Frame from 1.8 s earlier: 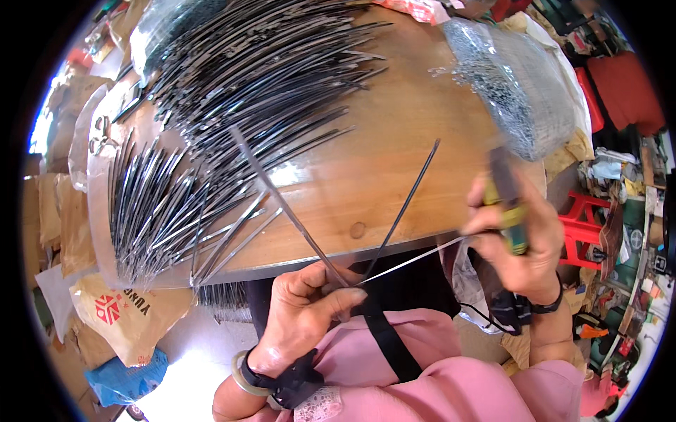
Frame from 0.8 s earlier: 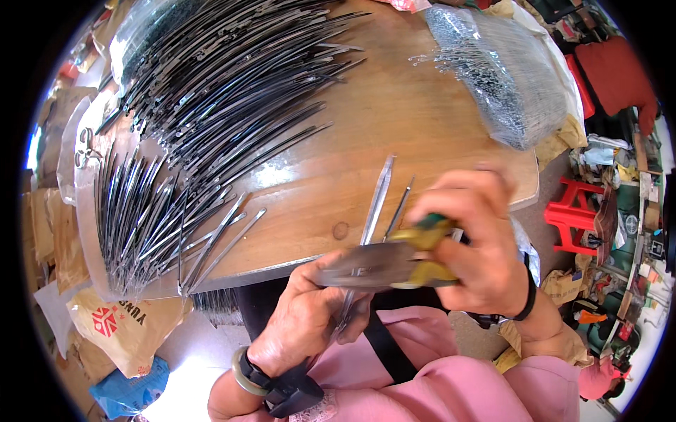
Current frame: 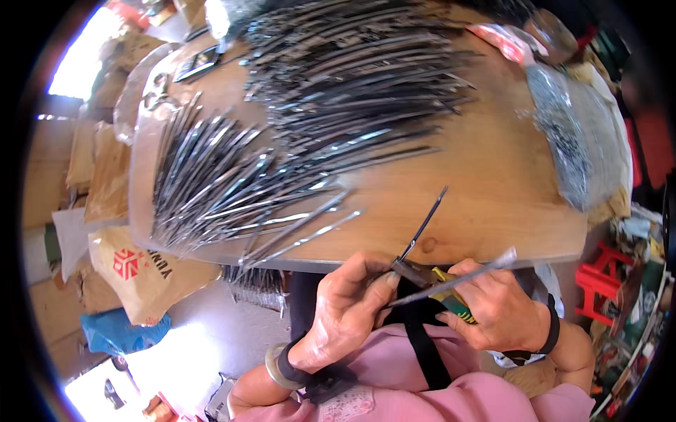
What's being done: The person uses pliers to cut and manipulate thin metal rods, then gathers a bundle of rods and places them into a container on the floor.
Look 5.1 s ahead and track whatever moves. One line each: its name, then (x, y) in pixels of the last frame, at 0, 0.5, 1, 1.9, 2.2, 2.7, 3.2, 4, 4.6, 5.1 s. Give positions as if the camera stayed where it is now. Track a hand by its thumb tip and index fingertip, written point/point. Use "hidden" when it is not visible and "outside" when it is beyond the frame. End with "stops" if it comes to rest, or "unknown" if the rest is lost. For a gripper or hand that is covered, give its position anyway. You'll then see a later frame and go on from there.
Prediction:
yellow-green pliers: (433, 284) (502, 218) stops
bundle of metal rods with wire tips: (222, 192) (222, 192) (210, 186) (222, 206) (228, 196) (253, 220) (147, 272) (181, 141) (215, 141) (151, 157)
hinged dark metal rod: (433, 289) (282, 225) hidden hidden hidden hidden hidden hidden hidden hidden
left hand: (393, 279)/(396, 277) (287, 277)/(246, 225) (273, 245)/(261, 207) (227, 244)/(221, 224) (219, 287)/(205, 271) (193, 300)/(206, 264) (187, 275)/(186, 261) (217, 143)/(178, 115) (223, 163)/(156, 125) (142, 150)/(143, 141)
right hand: (448, 319)/(458, 291) (508, 255)/(523, 226) (147, 173)/(156, 134) (231, 235)/(186, 187) (221, 212)/(197, 187) (185, 271)/(173, 254) (176, 287)/(160, 249) (218, 186)/(192, 111) (221, 193)/(180, 123) (194, 184)/(155, 114)

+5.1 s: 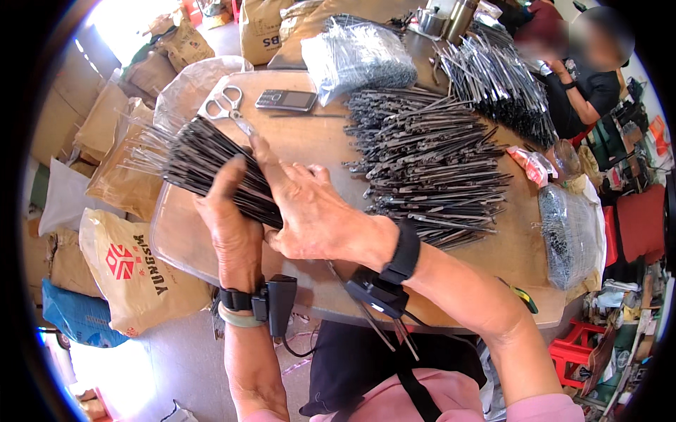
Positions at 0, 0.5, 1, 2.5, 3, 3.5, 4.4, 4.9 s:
bundle of metal rods with wire tips: (217, 171) (215, 286) (367, 360) (365, 374) (358, 371) (344, 367) (356, 357) (206, 216)
folded dark metal rod: (364, 309) (380, 272) hidden hidden hidden hidden hidden hidden
hinged dark metal rod: hidden hidden hidden (413, 306) (415, 299) (527, 282) hidden hidden
left hand: (235, 164)/(233, 153) (179, 274)/(200, 233) (363, 404)/(404, 348) (351, 399)/(401, 349) (339, 395)/(389, 346) (328, 389)/(373, 334) (348, 374)/(384, 341) (267, 250)/(251, 216)
right hand: (284, 225)/(270, 136) (409, 321)/(408, 316) (412, 251)/(392, 251) (426, 257)/(417, 267) (431, 231)/(419, 239) (546, 221)/(521, 240) (345, 296)/(367, 245) (262, 304)/(247, 167)

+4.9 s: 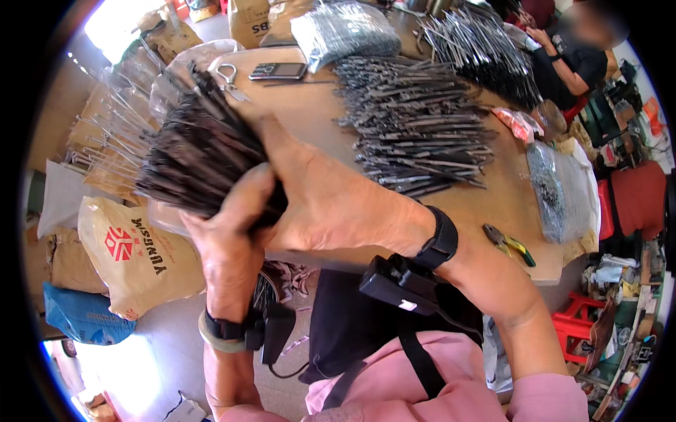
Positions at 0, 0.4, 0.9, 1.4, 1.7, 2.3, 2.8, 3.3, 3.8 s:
bundle of metal rods with wire tips: (203, 153) (266, 143) (247, 167) (240, 188) (292, 179) (198, 308) (218, 296) (224, 292) (227, 290)
left hand: (259, 181)/(245, 153) (316, 173)/(291, 141) (318, 183)/(298, 162) (327, 198)/(291, 175) (341, 204)/(293, 173) (206, 299)/(203, 291) (227, 292)/(228, 286) (237, 290)/(222, 285) (243, 294)/(227, 286)
right hand: (253, 239)/(243, 107) (281, 209)/(285, 125) (286, 240)/(290, 150) (301, 239)/(298, 153) (305, 243)/(297, 180) (234, 296)/(200, 281) (236, 275)/(218, 280) (245, 276)/(228, 279) (251, 298)/(227, 280)

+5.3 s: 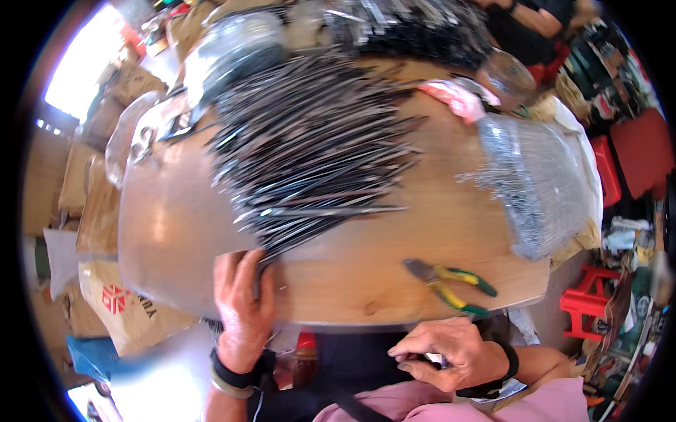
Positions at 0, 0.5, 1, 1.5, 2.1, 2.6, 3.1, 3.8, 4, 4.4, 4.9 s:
yellow-green pliers: (444, 283) (444, 283) (444, 283) (444, 283) (444, 283) (444, 283) (444, 283) (444, 283) (436, 275) (439, 278) (392, 340)
hinged dark metal rod: (290, 243) (288, 241) (286, 243) (304, 245) (295, 282) (256, 290) (312, 295) (336, 309) (309, 293) (322, 302) (386, 375)
thin silver wire: hidden hidden hidden hidden (433, 328) (402, 331) (357, 329) hidden hidden hidden hidden
left hand: (261, 272)/(257, 251) (259, 266)/(253, 251) (262, 266)/(259, 256) (255, 278)/(251, 274) (342, 344)/(350, 329) (332, 345)/(335, 333) (334, 355)/(337, 352) (342, 333)/(348, 340) (339, 319)/(345, 324) (335, 319)/(344, 319) (334, 337)/(335, 332)
right hand: (402, 364)/(396, 353) (498, 235)/(502, 220) (490, 206)/(490, 202) (555, 221)/(560, 217) (528, 316)/(520, 305) (484, 323)/(483, 312) (398, 316)/(393, 314) (406, 317)/(412, 299) (442, 294)/(455, 265) (435, 312)/(450, 296) (387, 374)/(389, 346)

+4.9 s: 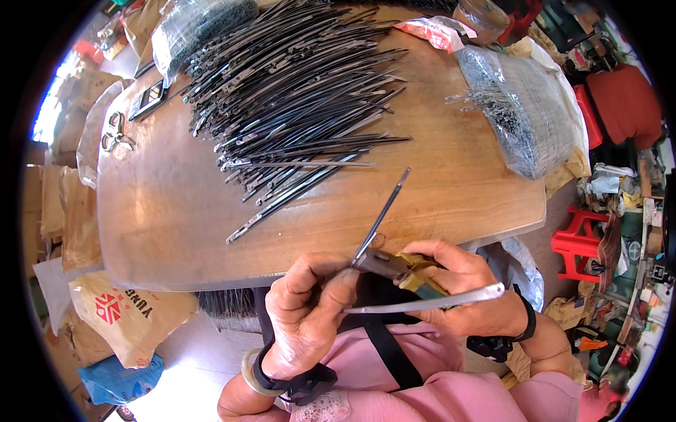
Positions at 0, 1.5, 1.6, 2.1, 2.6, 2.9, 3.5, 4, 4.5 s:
yellow-green pliers: (410, 272) (400, 130) (407, 129) (423, 130) (601, 121) (624, 187) (501, 188) (471, 157) (359, 242)
hinged dark metal rod: (417, 305) (191, 215) stops
hinged dark metal rod: hidden (296, 194) (298, 194) (282, 233) (337, 231) (283, 207) (263, 202) (293, 219) (321, 220)
thin silver wire: hidden hidden hidden hidden (530, 117) (529, 150) (415, 250) (387, 247) (357, 280)
left hand: (349, 275)/(349, 270) (238, 244)/(240, 224) (232, 253)/(235, 232) (239, 281)/(241, 274) (291, 296)/(299, 268) (294, 292)/(299, 233) (328, 259)/(330, 249) (335, 296)/(337, 292) (341, 310)/(344, 304)
right hand: (411, 313)/(408, 280) (455, 154)/(458, 141) (456, 154)/(459, 143) (459, 148)/(463, 138) (562, 137)/(569, 128) (588, 186)/(588, 180) (498, 224)/(492, 213) (452, 214)/(452, 204) (411, 263)/(399, 241)

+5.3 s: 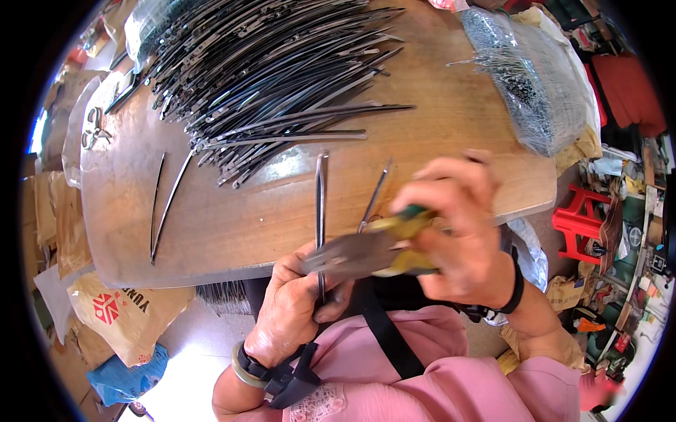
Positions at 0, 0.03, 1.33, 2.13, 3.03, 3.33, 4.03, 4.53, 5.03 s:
yellow-green pliers: (389, 246) (409, 237) (411, 69) (546, 148) (552, 172) (455, 178) (375, 224) (378, 249) (430, 238)
hinged dark metal rod: (320, 227) (317, 227) (196, 219) stops
hinged dark metal rod: hidden hidden hidden (205, 151) (251, 206) (329, 195) (337, 203) (366, 205) (303, 254)
thin silver wire: hidden hidden hidden (442, 175) (414, 248) (393, 252) (366, 271) hidden hidden
left hand: (343, 263)/(357, 268) (343, 262)/(358, 264) (182, 246)/(157, 214) (173, 234)/(170, 213) (342, 281)/(344, 268) (353, 295)/(355, 289) (347, 302)/(350, 300) (344, 290)/(359, 259) (334, 277)/(342, 279)
right hand: (419, 245)/(415, 233) (428, 242)/(429, 228) (457, 95)/(463, 86) (505, 180)/(509, 169) (492, 228)/(495, 210) (421, 241)/(424, 227) (417, 254)/(410, 228) (423, 265)/(409, 247) (425, 271)/(433, 249)

